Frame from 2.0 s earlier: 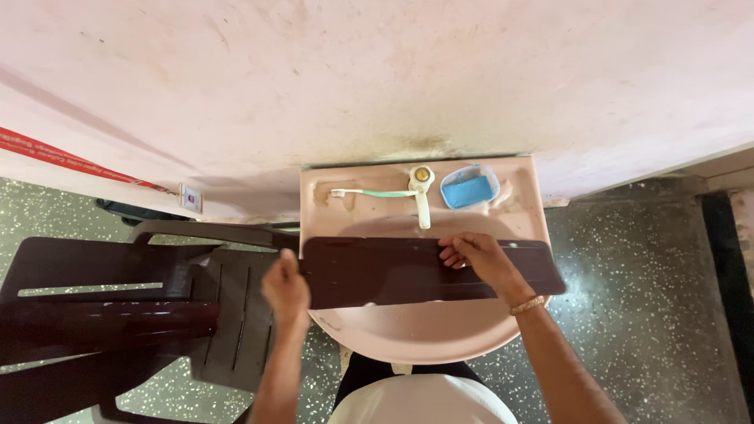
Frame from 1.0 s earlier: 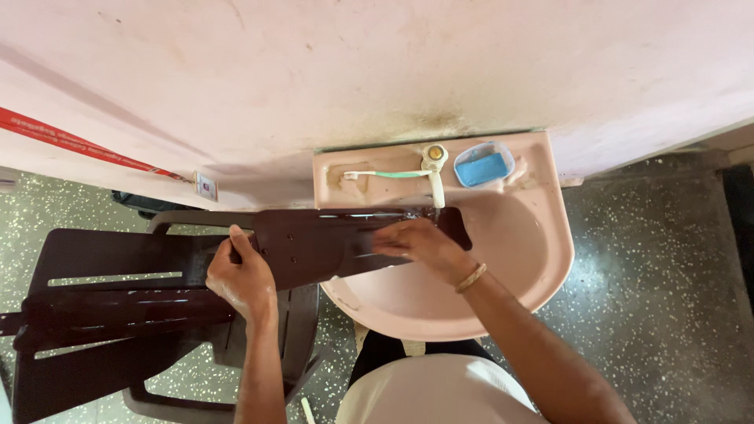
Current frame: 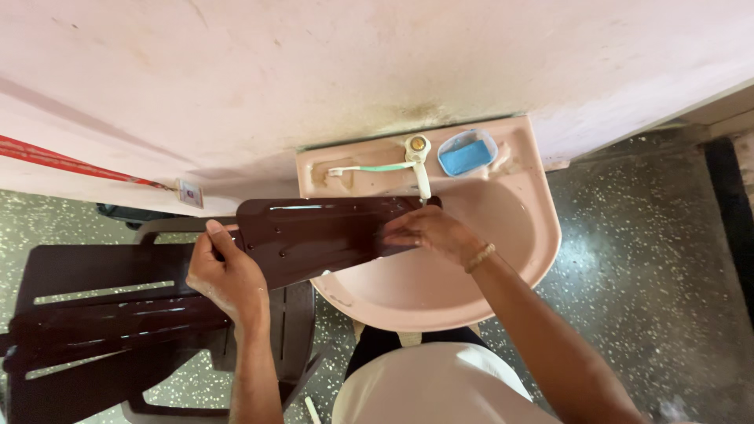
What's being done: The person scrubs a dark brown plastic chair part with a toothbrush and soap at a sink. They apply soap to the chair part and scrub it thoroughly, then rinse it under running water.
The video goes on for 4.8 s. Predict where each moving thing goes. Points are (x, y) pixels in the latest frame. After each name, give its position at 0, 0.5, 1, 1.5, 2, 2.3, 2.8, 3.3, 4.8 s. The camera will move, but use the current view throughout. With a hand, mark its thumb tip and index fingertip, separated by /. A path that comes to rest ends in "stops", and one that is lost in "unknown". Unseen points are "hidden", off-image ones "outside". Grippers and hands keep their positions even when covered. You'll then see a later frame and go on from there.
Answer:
long dark brown blade-shaped panel: (339, 236) (354, 233) (353, 264) (363, 236) (325, 230) (321, 221) (332, 219) (351, 235) (517, 224)
left hand: (213, 221)/(237, 227) (216, 238)/(239, 250) (160, 288)/(222, 279) (248, 225)/(248, 225) (225, 229)/(231, 226) (235, 217)/(239, 214) (235, 205)/(240, 205) (240, 232)/(246, 238) (385, 223)/(374, 218)
right hand: (412, 223)/(397, 229) (458, 231)/(448, 238) (447, 236)/(440, 234) (448, 246)/(444, 260) (421, 193)/(412, 195) (404, 219)/(389, 216) (436, 203)/(423, 202) (416, 221)/(407, 225) (639, 212)/(621, 214)

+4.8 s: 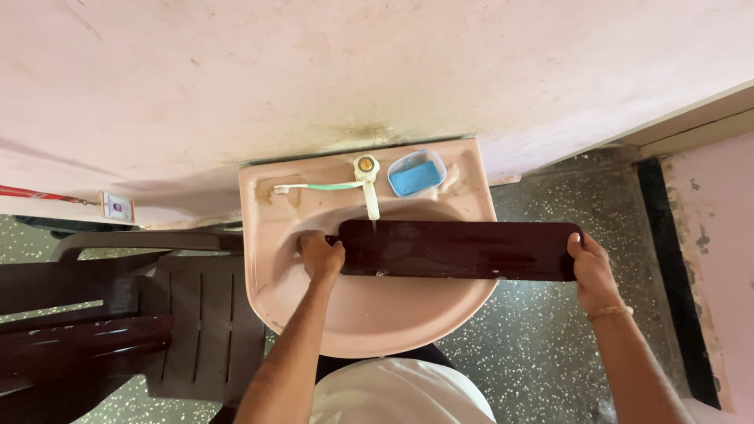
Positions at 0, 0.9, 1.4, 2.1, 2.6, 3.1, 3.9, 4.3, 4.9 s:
green and white toothbrush: (318, 186) (318, 186) (318, 186) (318, 186) (318, 186) (305, 223) (391, 241) stops
left hand: (337, 242)/(326, 237) (344, 241)/(355, 239) (370, 215)/(379, 213) (333, 212)/(329, 216) (380, 165)/(372, 166) (387, 169)/(367, 165) (380, 227)/(372, 224) (372, 224)/(373, 230) (366, 167)/(354, 185)
right hand: (573, 234)/(559, 235) (376, 215)/(364, 222) (453, 242)/(446, 252) (371, 221)/(360, 220) (366, 242)/(357, 234) (338, 238)/(337, 232) (394, 246)/(395, 243) stops

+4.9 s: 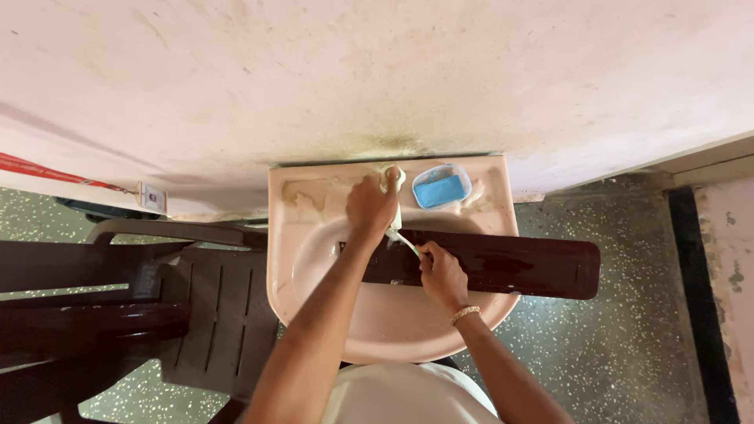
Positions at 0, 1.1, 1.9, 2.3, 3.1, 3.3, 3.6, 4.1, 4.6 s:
long dark brown blade-shaped panel: (471, 263) (471, 263) (471, 263) (471, 263) (471, 263) (475, 266) (468, 272) (459, 288) (439, 278)
green and white toothbrush: (416, 250) (422, 266) (455, 207) (452, 211) (450, 266) (438, 264) (429, 254) (415, 302) (413, 290)
left hand: (395, 174)/(381, 190) (370, 224)/(366, 212) (411, 195)/(423, 204) (408, 197)/(421, 208) (359, 268)/(342, 278) (358, 271)/(355, 277) (350, 267)/(357, 281) (349, 256)/(355, 257) (324, 257)/(330, 252)
right hand: (422, 255)/(420, 251) (433, 276)/(426, 269) (458, 222)/(453, 210) (456, 224)/(452, 215) (457, 275)/(452, 262) (447, 271)/(444, 260) (434, 257)/(430, 252) (431, 311)/(421, 300) (421, 302)/(419, 292)

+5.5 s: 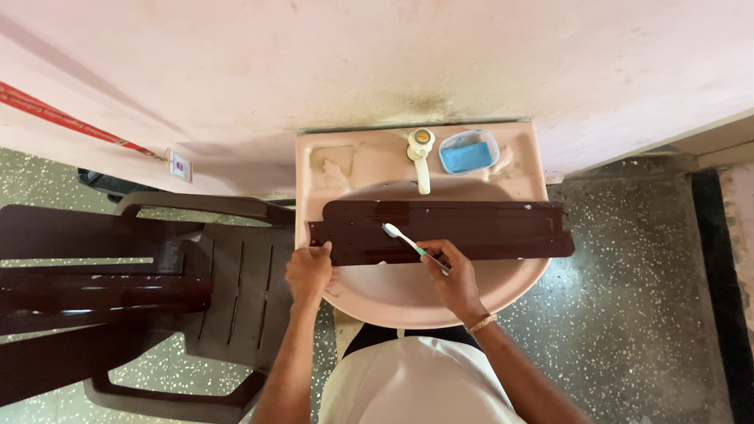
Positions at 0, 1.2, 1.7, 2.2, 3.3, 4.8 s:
long dark brown blade-shaped panel: (442, 231) (440, 236) (445, 233) (445, 237) (449, 232) (423, 233)
green and white toothbrush: (417, 247) (449, 241) (442, 245) (458, 239) (450, 253) (430, 239)
left hand: (329, 244)/(326, 254) (374, 199)/(361, 215) (374, 198)/(361, 217) (371, 200)/(360, 218) (370, 198)/(358, 216) (359, 209)/(351, 223)
right hand: (423, 258)/(420, 245) (458, 249)/(454, 237) (460, 251)/(454, 250) (464, 253)/(457, 248) (478, 259)/(468, 249) (450, 248)/(440, 239)

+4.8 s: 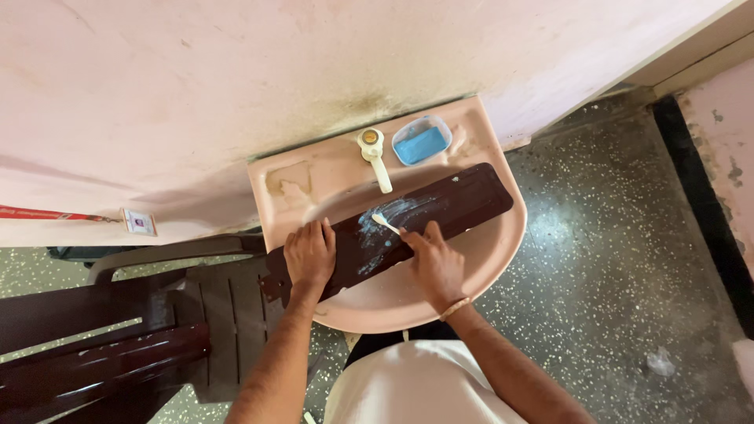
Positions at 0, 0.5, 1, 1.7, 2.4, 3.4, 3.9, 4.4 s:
green and white toothbrush: (404, 236) (412, 232) (412, 234) (405, 230) (395, 234) (437, 213) (414, 221) (448, 205)
left hand: (327, 220)/(323, 235) (326, 223)/(323, 237) (336, 219)/(332, 226) (349, 219)/(343, 226) stops
right hand: (425, 241)/(414, 233) (431, 239)/(421, 231) (421, 236)/(416, 238) (421, 236)/(411, 231) (417, 232)/(406, 233) (439, 215)/(440, 223) (437, 223)/(427, 224) (450, 212)/(448, 219)

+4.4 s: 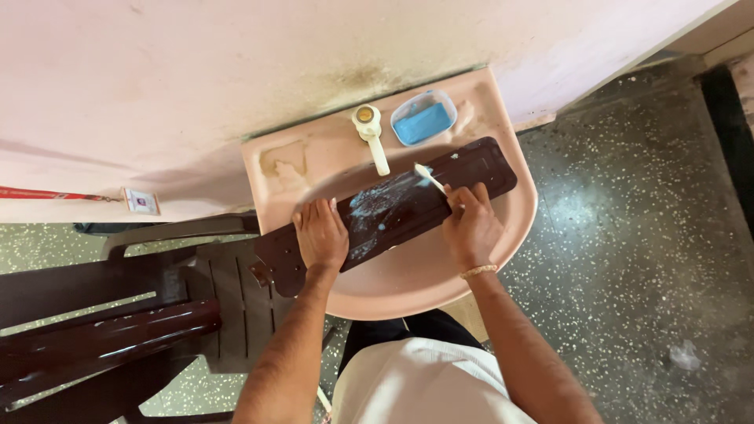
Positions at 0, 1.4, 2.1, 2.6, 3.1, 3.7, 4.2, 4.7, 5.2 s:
green and white toothbrush: (444, 190) (456, 194) (480, 182) (471, 176) (492, 167) (483, 185) (503, 167) (509, 162) (509, 158)
right hand: (446, 197)/(443, 204) (468, 203)/(461, 200) (489, 189)/(483, 193) (480, 174)/(481, 184) (499, 183)/(489, 177) (492, 181)/(491, 190) (513, 183)/(508, 180) (520, 172)/(511, 162) (517, 166)/(512, 164)

